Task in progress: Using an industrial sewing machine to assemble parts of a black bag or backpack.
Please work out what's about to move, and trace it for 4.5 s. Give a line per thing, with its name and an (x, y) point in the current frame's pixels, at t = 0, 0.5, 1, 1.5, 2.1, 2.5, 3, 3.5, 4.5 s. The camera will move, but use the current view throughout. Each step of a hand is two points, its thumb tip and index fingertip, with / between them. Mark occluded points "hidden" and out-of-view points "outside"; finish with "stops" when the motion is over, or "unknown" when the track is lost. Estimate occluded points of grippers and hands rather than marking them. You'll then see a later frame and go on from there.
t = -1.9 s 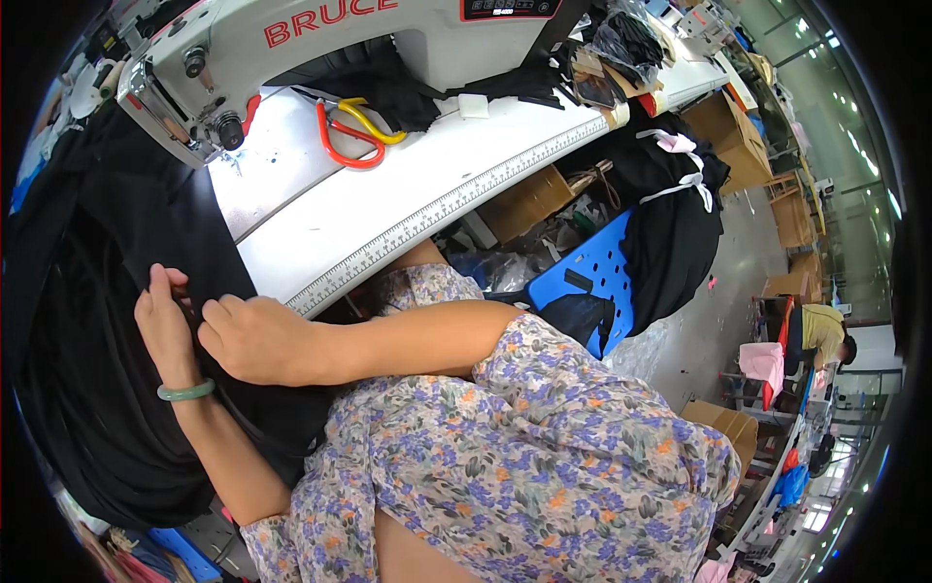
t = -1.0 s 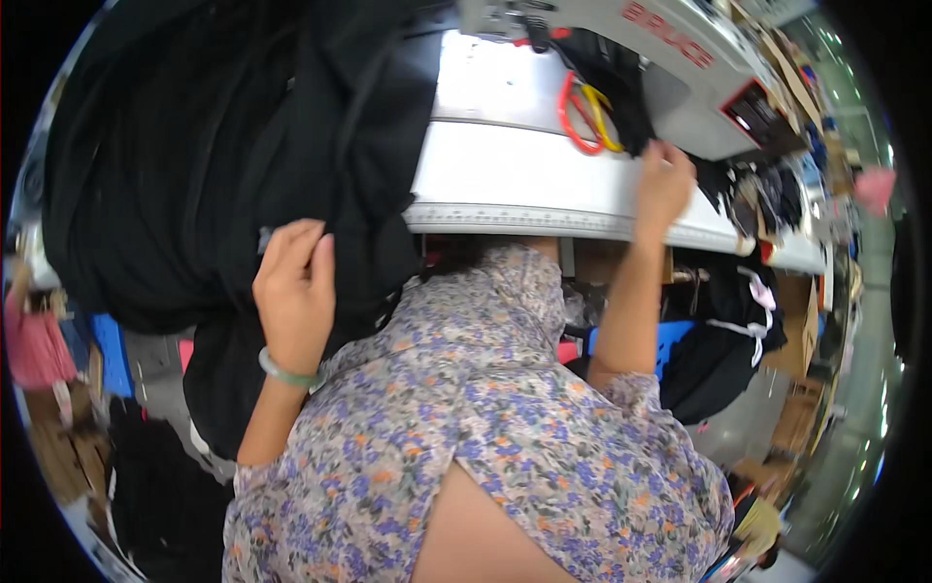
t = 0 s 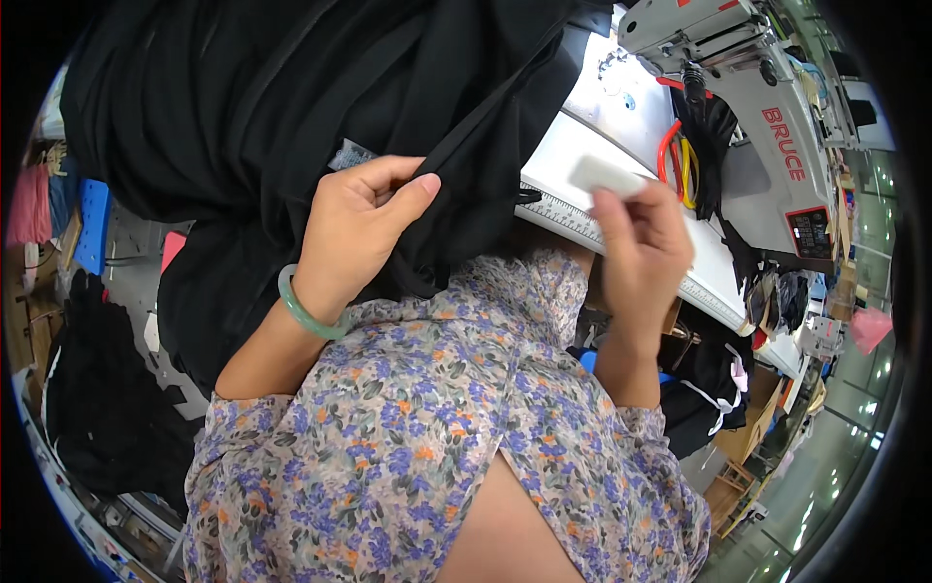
black fabric garment piece: (422, 131) (420, 124) (424, 126) (423, 124) (423, 131) (428, 131) (456, 91) (467, 101) (435, 130)
white tailor's chalk: (607, 179) (454, 167) (453, 174) (438, 169) (720, 237) (724, 246) (728, 258) stops
black zipper tape: (449, 146) (451, 148) (454, 151) (453, 152) (448, 158) (447, 155) (497, 157) (479, 167) (471, 173)
left hand: (439, 177)/(441, 175) (428, 181)/(437, 177) (434, 185)/(442, 173) (431, 188)/(442, 173) (425, 187)/(435, 174) (421, 188)/(429, 178) (466, 264)/(472, 201) (455, 289)/(421, 211) (402, 264)/(432, 243)
right hand: (598, 191)/(610, 174) (463, 188)/(479, 177) (462, 193)/(475, 180) (448, 187)/(458, 176) (719, 237)/(710, 247) (738, 235)/(749, 242) (420, 279)/(423, 267) (432, 264)/(437, 250) (533, 100)/(533, 104)

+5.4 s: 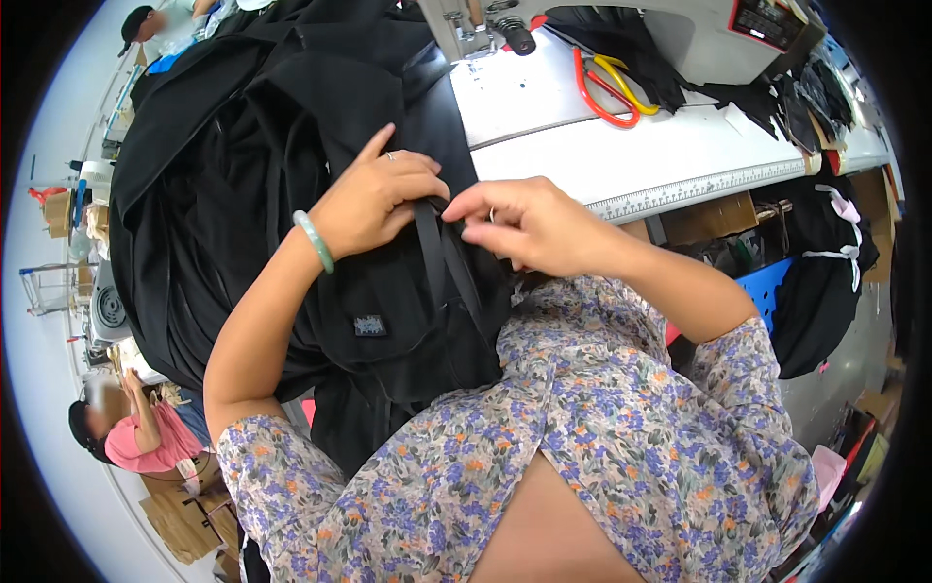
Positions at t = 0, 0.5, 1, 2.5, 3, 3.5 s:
black fabric garment piece: (393, 262) (399, 215) (416, 202) (400, 192) stops
black zipper tape: (434, 248) (527, 183) (598, 122) (518, 145) (526, 142) (529, 141)
left hand: (402, 205)/(439, 195) (462, 123)/(465, 114) (467, 138)/(452, 107) (450, 165)/(461, 153) (457, 155)/(461, 147) (458, 151)/(461, 143)
right hand: (480, 240)/(461, 229) (472, 241)/(461, 229) (579, 197)/(593, 181) (493, 126)/(485, 107) (498, 118)/(486, 101) (510, 117)/(492, 108)

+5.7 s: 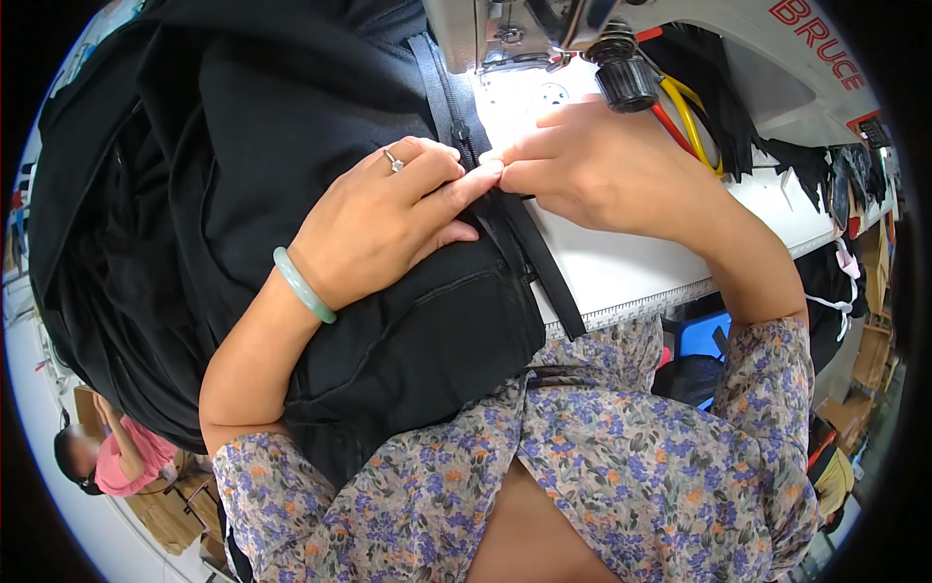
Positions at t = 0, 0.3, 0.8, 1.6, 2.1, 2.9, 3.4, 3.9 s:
black fabric garment piece: (371, 248) (371, 250) (385, 244) (399, 218) (397, 219) (375, 234) (366, 224) (363, 222)
black zipper tape: (521, 226) (519, 228) (531, 206) (539, 182) (544, 186) (575, 171) (564, 197) (562, 197)
left hand: (458, 213)/(489, 173) (443, 204)/(471, 176) (453, 158)/(477, 140) (457, 127)/(479, 114) (453, 120)/(477, 108) (495, 223)/(498, 186) (492, 216)/(500, 178) (489, 182)/(494, 145)
right hand: (537, 192)/(522, 177) (537, 182)/(511, 177) (544, 148)/(512, 142) (522, 130)/(535, 108) (550, 111)/(511, 103) (562, 107)/(533, 96) (567, 156)/(531, 150) (571, 160)/(533, 148)

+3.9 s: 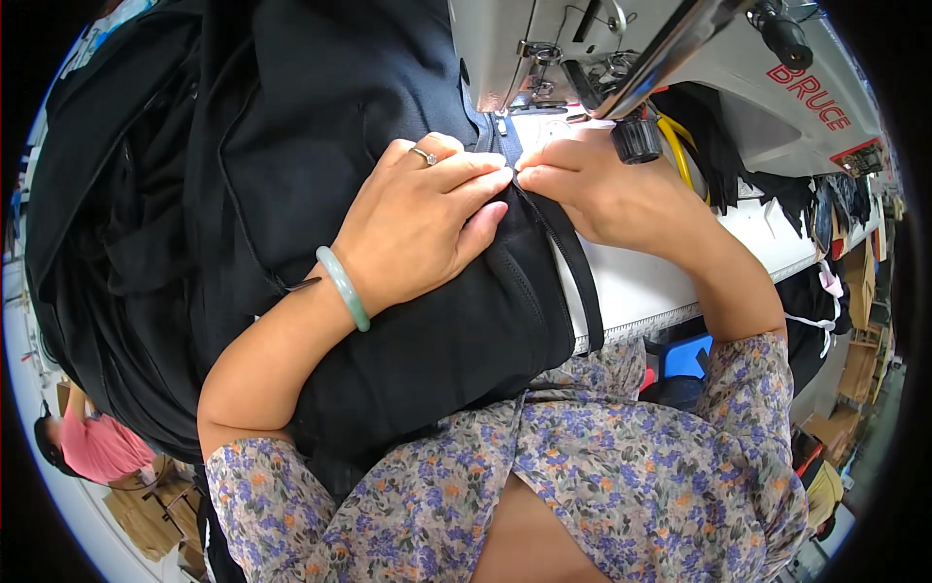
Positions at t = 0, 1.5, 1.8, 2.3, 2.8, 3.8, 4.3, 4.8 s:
black fabric garment piece: (371, 240) (382, 238) (380, 237) (383, 247) (388, 267) (374, 253) (370, 255) (365, 243)
black zipper tape: (561, 226) (549, 230) (565, 227) (597, 193) (546, 240) (576, 206) (619, 190) (568, 222)
left hand: (495, 210)/(501, 174) (491, 262)/(510, 211) (502, 291)/(514, 223) (517, 300)/(512, 245) (483, 219)/(488, 215) (515, 230)/(511, 175) (509, 235)/(517, 182) (503, 230)/(509, 187)
right hand: (569, 191)/(535, 179) (569, 192)/(534, 176) (567, 180)/(539, 172) (517, 162)/(539, 164) (543, 199)/(510, 176) (559, 155)/(538, 136) (533, 144)/(538, 132) (551, 173)/(534, 162)

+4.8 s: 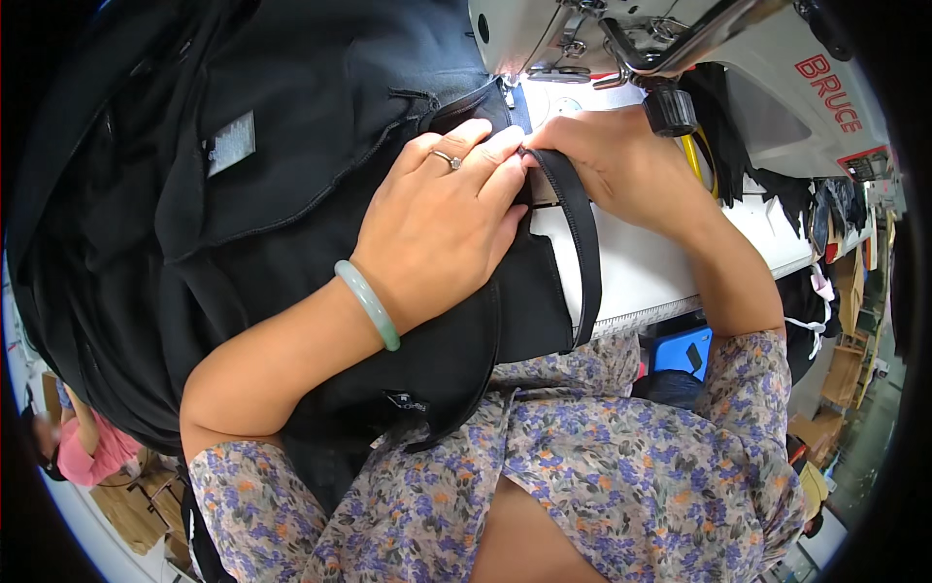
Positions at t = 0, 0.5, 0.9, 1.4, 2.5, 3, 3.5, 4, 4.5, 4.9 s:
black zipper tape: (575, 204) (581, 192) (612, 169) (573, 206) (611, 168) (592, 174) (603, 182) (611, 174) (625, 172) (563, 211)
left hand: (505, 209)/(515, 164) (497, 159)/(507, 145) (518, 206)/(520, 166) (510, 179)/(507, 170) (526, 229)/(516, 148) (523, 222)/(514, 146) (516, 219)/(517, 143) (529, 224)/(515, 162) (511, 204)/(508, 160) (503, 184)/(515, 142)
right hand: (558, 153)/(541, 140) (542, 137)/(544, 125) (541, 100)/(547, 105) (536, 152)/(521, 116) (567, 124)/(556, 106) (575, 125)/(555, 107) (555, 127)/(549, 117) (542, 121)/(545, 112) (544, 119)/(546, 110) (557, 164)/(540, 151)

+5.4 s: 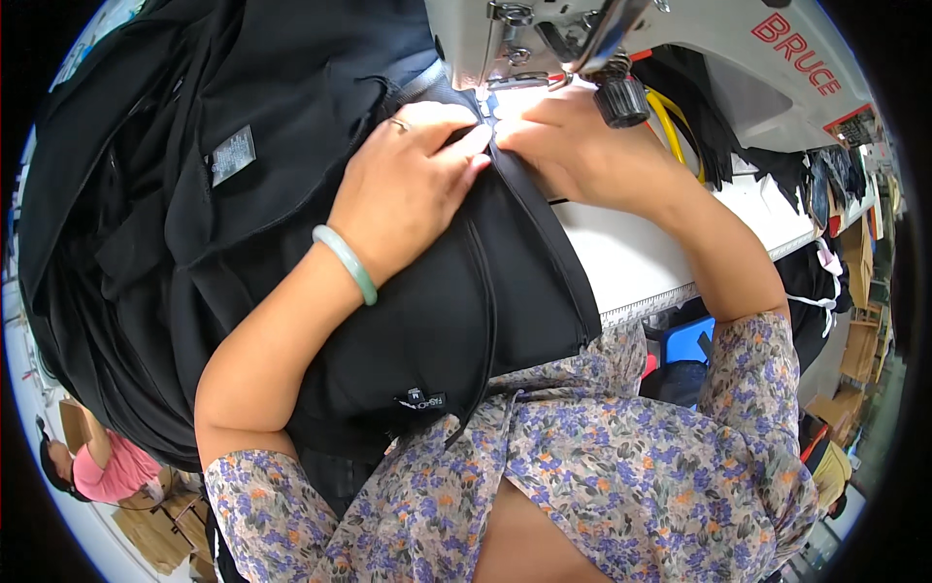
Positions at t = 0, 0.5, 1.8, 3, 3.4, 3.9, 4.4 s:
black fabric garment piece: (364, 226) (356, 222) (357, 234) (375, 234) (372, 230) (385, 250) (396, 254)
black zipper tape: (539, 211) (584, 194) (624, 180) (547, 199) (556, 182) (619, 137) (626, 142)
left hand: (479, 165)/(481, 136) (471, 169)/(477, 136) (471, 165)/(487, 123) (454, 113)/(453, 96) (448, 123)/(448, 110) (455, 136)/(459, 132) (453, 134)/(458, 124)
right hand: (530, 159)/(512, 146) (518, 107)/(509, 98) (513, 86)/(538, 103) (536, 146)/(512, 136) (541, 141)/(518, 133) (533, 98)/(538, 102) (526, 95)/(551, 107)

